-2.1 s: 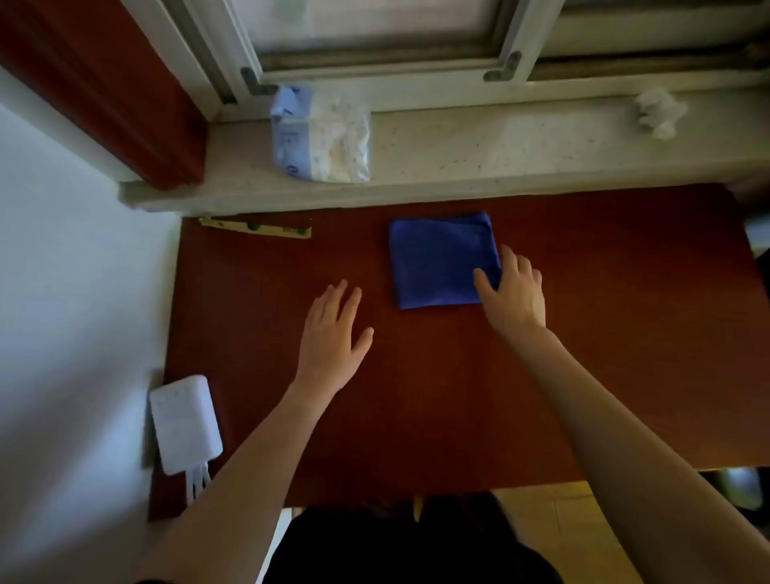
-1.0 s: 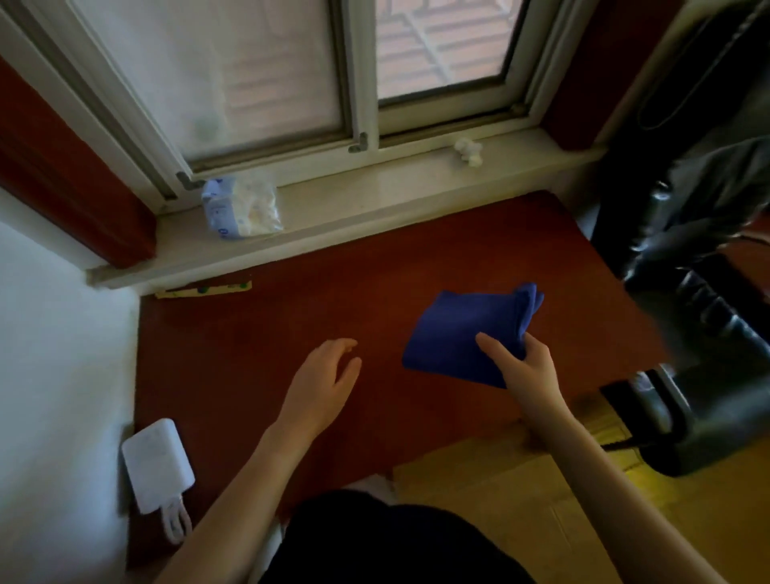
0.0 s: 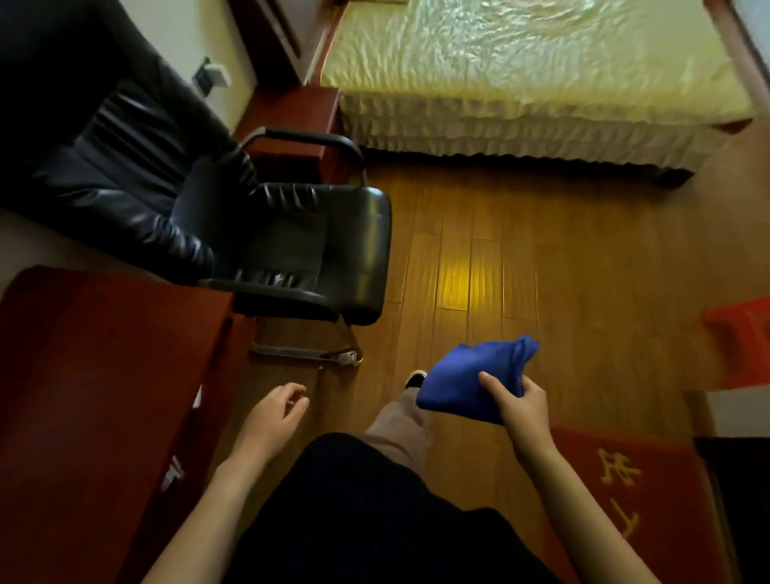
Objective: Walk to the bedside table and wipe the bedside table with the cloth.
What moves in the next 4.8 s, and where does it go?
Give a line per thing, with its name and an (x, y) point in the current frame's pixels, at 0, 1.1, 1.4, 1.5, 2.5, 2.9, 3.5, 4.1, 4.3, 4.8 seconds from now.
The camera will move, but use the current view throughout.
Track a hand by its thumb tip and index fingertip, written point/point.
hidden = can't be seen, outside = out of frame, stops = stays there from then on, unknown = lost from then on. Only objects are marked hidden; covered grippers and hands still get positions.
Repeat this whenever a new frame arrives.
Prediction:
blue cloth: (476, 378) (575, 83) (507, 47) (494, 31) outside (302, 63) (306, 95) (278, 121) (253, 126) (309, 123)
left hand: (306, 396)/(306, 388) (456, 167)/(453, 173) (429, 140)/(429, 145) (420, 117)/(419, 122) (344, 58)/(338, 70) (300, 126)/(292, 141) (293, 154)/(295, 164) (296, 161)/(295, 165) (295, 158)/(296, 170) (293, 155)/(298, 160)
right hand: (481, 376)/(485, 368) (570, 96)/(570, 93) (504, 57)/(505, 56) (492, 40)/(492, 41) outside (305, 68)/(305, 67) (308, 106)/(293, 103) (283, 143)/(263, 140) (252, 145)/(234, 140) (320, 148)/(301, 145)

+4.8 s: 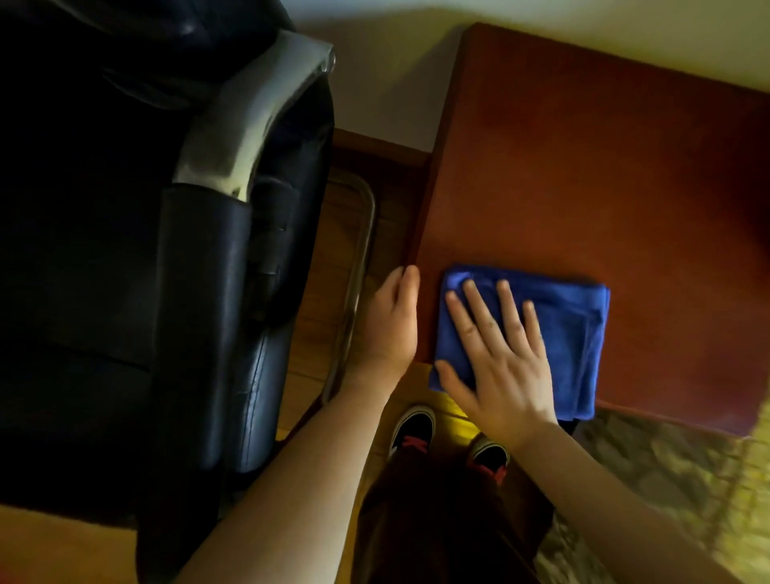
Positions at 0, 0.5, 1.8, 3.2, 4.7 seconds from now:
blue cloth: (521, 342) (518, 96) (589, 352) (727, 140) (731, 403)
left hand: (414, 263)/(427, 272) (414, 263)/(433, 258) (409, 267)/(433, 280) (403, 269)/(393, 260) (420, 265)/(439, 269)
right hand: (440, 354)/(455, 290) (444, 89)/(466, 27) (514, 355)/(528, 291) (666, 118)/(684, 64) (650, 397)/(679, 338)

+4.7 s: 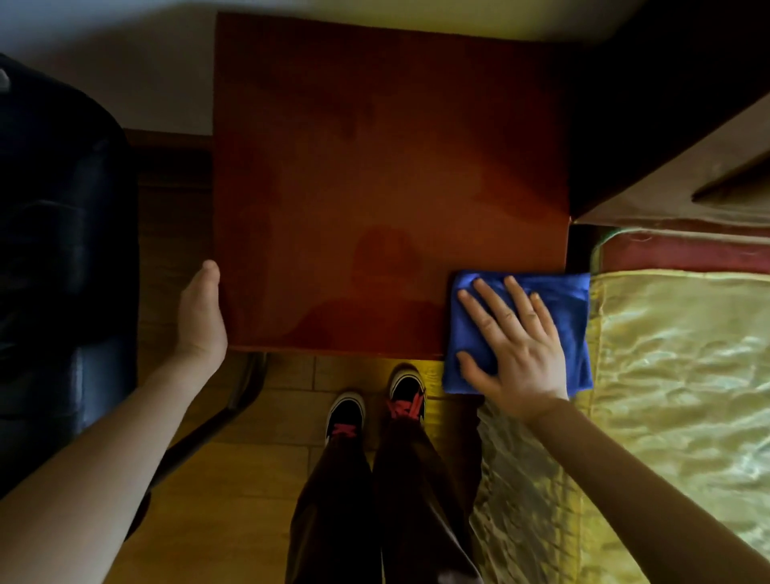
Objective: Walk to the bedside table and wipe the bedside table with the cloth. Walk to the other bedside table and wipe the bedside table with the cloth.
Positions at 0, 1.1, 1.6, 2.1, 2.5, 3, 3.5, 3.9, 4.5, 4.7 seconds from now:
blue cloth: (519, 334) (520, 244) (537, 367) hidden hidden hidden hidden outside outside outside
left hand: (215, 259)/(245, 260) (215, 263)/(235, 256) (175, 317)/(197, 305) unknown
right hand: (461, 343)/(469, 284) (534, 254)/(586, 262) (528, 372)/(544, 344) unknown

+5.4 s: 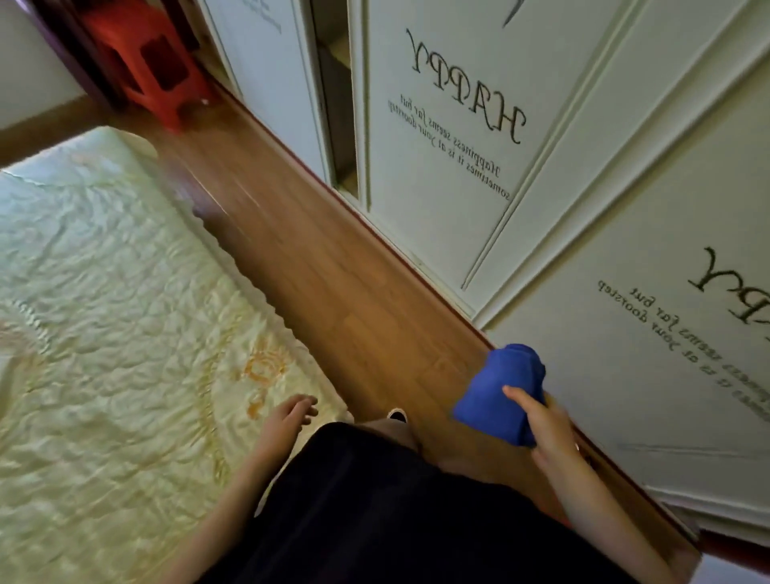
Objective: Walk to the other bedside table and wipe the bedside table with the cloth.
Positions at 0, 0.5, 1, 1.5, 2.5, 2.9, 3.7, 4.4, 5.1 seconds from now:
blue cloth: (502, 395) (475, 193) (346, 101) (288, 33) outside outside outside outside outside
left hand: (307, 402)/(321, 405) (332, 228)/(345, 229) (265, 225)/(277, 223) (164, 71)/(177, 75) outside outside outside outside outside
right hand: (503, 387)/(514, 385) (472, 187)/(475, 189) (343, 94)/(345, 98) (282, 28)/(290, 33) outside outside outside outside outside

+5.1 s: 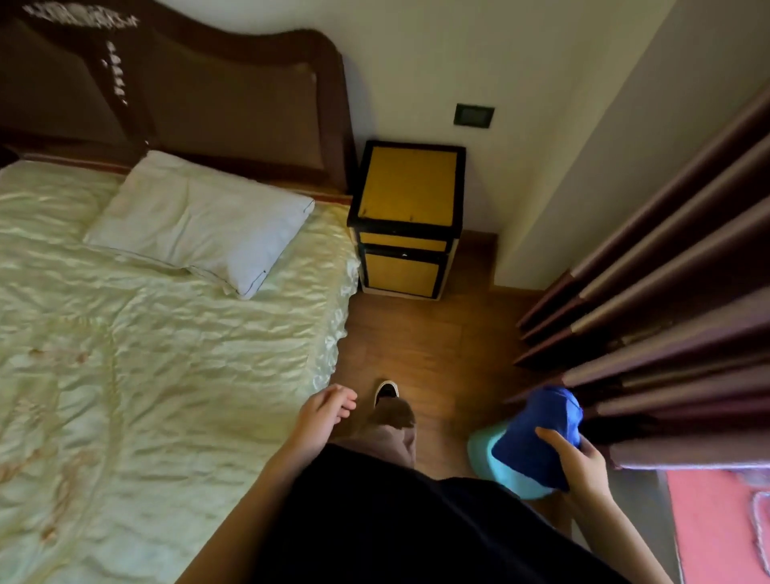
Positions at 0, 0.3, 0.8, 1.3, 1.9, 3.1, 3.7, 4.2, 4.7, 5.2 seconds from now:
blue cloth: (540, 438) (520, 317) (474, 207) (423, 185) (434, 196) (421, 153) (404, 172) (390, 207) (378, 153) (389, 162)
left hand: (346, 392)/(357, 401) (336, 275)/(346, 283) (346, 210)/(352, 212) (356, 194)/(346, 198) (355, 191)/(360, 194) stops
right hand: (536, 432)/(543, 435) (517, 312)/(528, 315) (470, 199)/(482, 203) (427, 183)/(432, 181) (416, 207)/(420, 193) (404, 153)/(407, 144) (387, 178)/(385, 166) (375, 222)/(369, 206) (362, 158)/(363, 148) (372, 167)/(372, 156)

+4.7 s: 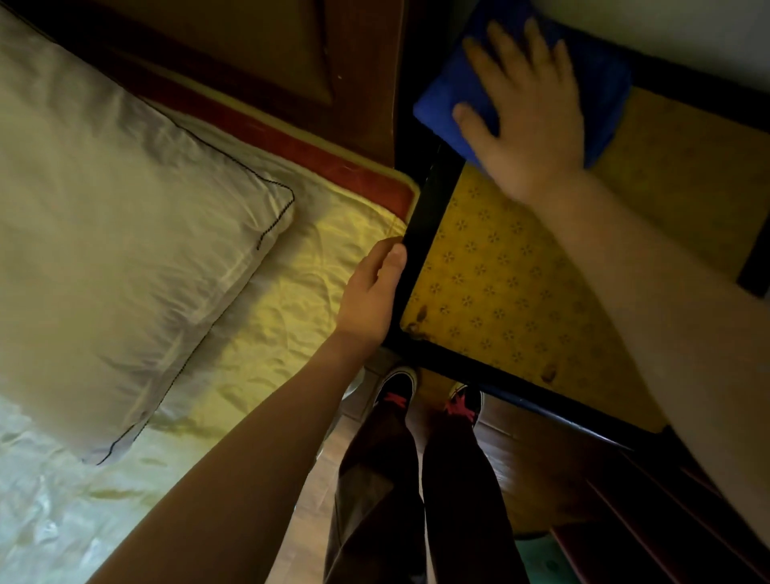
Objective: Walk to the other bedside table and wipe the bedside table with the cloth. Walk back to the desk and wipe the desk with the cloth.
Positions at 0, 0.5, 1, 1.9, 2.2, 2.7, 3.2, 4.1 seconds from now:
blue cloth: (523, 94) (550, 146) (559, 352) (647, 352) (611, 351) outside hidden outside
left hand: (401, 246)/(418, 253) (399, 247)/(419, 248) (395, 248)/(418, 251) (397, 248)/(398, 243) (391, 276)/(389, 262) (305, 488)/(350, 478) unknown
right hand: (460, 108)/(476, 50) (486, 153)/(497, 95) (496, 372)/(496, 314) (595, 344)/(610, 288) (630, 346)/(682, 314) outside unknown

